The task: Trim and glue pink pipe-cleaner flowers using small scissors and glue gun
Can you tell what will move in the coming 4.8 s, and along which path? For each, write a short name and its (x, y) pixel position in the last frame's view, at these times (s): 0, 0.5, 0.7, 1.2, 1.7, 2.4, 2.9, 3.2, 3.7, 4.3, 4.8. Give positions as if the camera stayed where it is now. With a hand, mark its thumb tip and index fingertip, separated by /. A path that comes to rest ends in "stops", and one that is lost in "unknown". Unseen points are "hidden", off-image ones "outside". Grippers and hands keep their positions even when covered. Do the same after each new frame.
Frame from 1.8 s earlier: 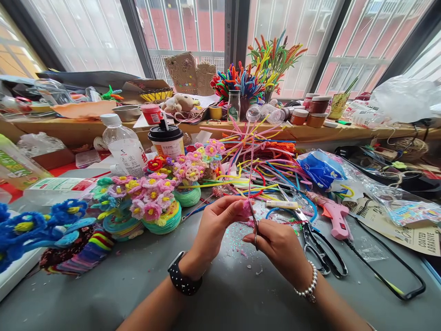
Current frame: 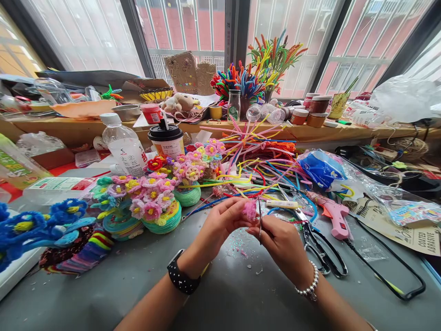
small pink pipe-cleaner flower: (249, 211) (243, 206) (241, 203) (244, 207) (245, 209) (244, 208) (245, 210) (245, 210) (244, 208) (247, 211) (249, 212)
left hand: (244, 202)/(252, 205) (244, 204)/(242, 201) (245, 209)/(239, 199) (250, 215)/(243, 206) (250, 215)/(243, 209) (250, 218)/(241, 206) (251, 219)/(244, 208) (249, 218)/(243, 207) (243, 211)/(240, 204) (244, 207)/(243, 205) (247, 209)/(243, 207)
right hand: (249, 228)/(261, 241) (245, 232)/(259, 237) (247, 230)/(262, 231) (253, 226)/(268, 228) (254, 223)/(268, 230) (251, 227)/(266, 226) (251, 228)/(265, 232) (252, 227)/(265, 233) (254, 224)/(265, 226) (256, 222)/(267, 222) (256, 219)/(266, 225)

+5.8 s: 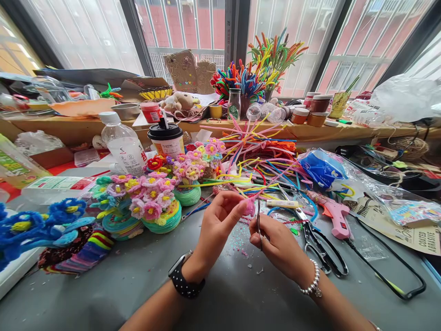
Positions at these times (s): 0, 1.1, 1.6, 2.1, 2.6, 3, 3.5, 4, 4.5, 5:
right hand: (251, 235)/(254, 241) (249, 231)/(257, 243) (249, 236)/(255, 244) (245, 240)/(254, 242) (248, 232)/(254, 237) (249, 227)/(260, 237) (250, 226)/(259, 239) (246, 241)/(256, 243) (247, 231)/(258, 242) (244, 236)/(257, 243)

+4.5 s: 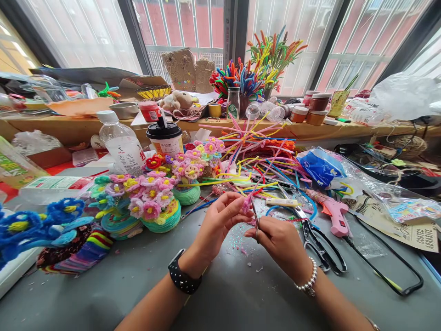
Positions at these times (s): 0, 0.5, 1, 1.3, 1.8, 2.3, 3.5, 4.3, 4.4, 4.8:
small pink pipe-cleaner flower: (247, 207) (247, 206) (246, 206) (245, 203) (241, 199) (237, 195) (239, 196) (242, 201) (242, 201) (237, 198)
left hand: (245, 201)/(245, 201) (243, 200)/(245, 202) (243, 200)/(245, 202) (240, 198)/(245, 200) (241, 198)/(243, 193) (233, 194)/(233, 185) (243, 204)/(240, 191) (248, 211)/(242, 200) (248, 210)/(242, 199) (238, 199)/(237, 197)
right hand: (247, 230)/(257, 241) (243, 234)/(256, 241) (246, 231)/(255, 240) (249, 227)/(259, 241) (246, 226)/(260, 241) (244, 230)/(261, 239) (252, 224)/(263, 233) (248, 228)/(263, 234) (249, 228)/(264, 233) (251, 222)/(260, 233)

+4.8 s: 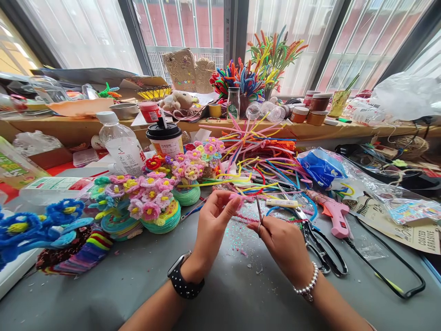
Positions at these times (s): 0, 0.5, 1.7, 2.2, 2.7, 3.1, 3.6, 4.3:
small metal scissors: (260, 216) (257, 214) (263, 219) (269, 225) (259, 218) (247, 210) (253, 210) (256, 208)
small pink pipe-cleaner flower: (236, 200) (230, 195) (228, 188) (237, 194) (242, 203) (233, 197) (240, 202) (236, 199)
left hand: (238, 201)/(237, 199) (233, 191)/(231, 193) (232, 190)/(227, 184) (239, 194)/(237, 194) (242, 199)/(243, 200) (232, 194)/(237, 194) (238, 197)/(241, 198) (238, 198)/(240, 195)
right hand: (251, 224)/(260, 235) (250, 218)/(251, 240) (259, 226)/(261, 235) (262, 234)/(263, 243) (250, 225)/(259, 227) (240, 212)/(254, 213) (247, 216)/(261, 219) (255, 213)/(264, 223)

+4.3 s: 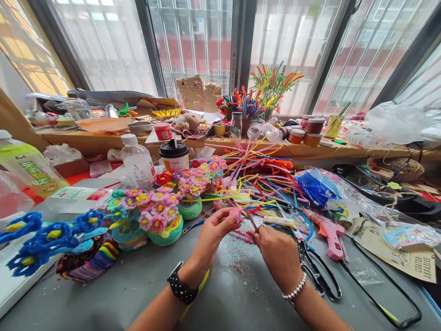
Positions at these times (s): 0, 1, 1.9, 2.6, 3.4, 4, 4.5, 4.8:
small metal scissors: (254, 224) (248, 229) (245, 232) (249, 230) (249, 231) (248, 237) stops
small pink pipe-cleaner flower: (236, 215) hidden (194, 159) (208, 180) (230, 213) (240, 226) hidden hidden
right hand: (253, 230)/(261, 240) (245, 235)/(253, 245) (241, 239)/(250, 248) (243, 236)/(250, 250) (246, 235)/(254, 243) (244, 239)/(254, 247) (249, 241)/(254, 248) (249, 242)/(254, 247)

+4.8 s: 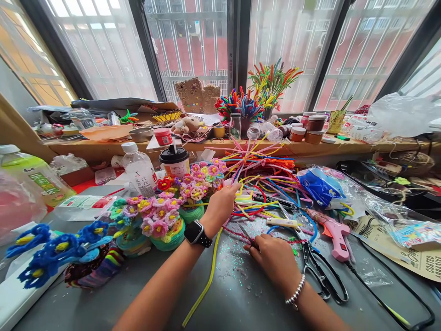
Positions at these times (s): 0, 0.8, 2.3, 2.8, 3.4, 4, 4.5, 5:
left hand: (237, 196)/(238, 193) (239, 177)/(235, 172) (245, 174)/(243, 174) unknown

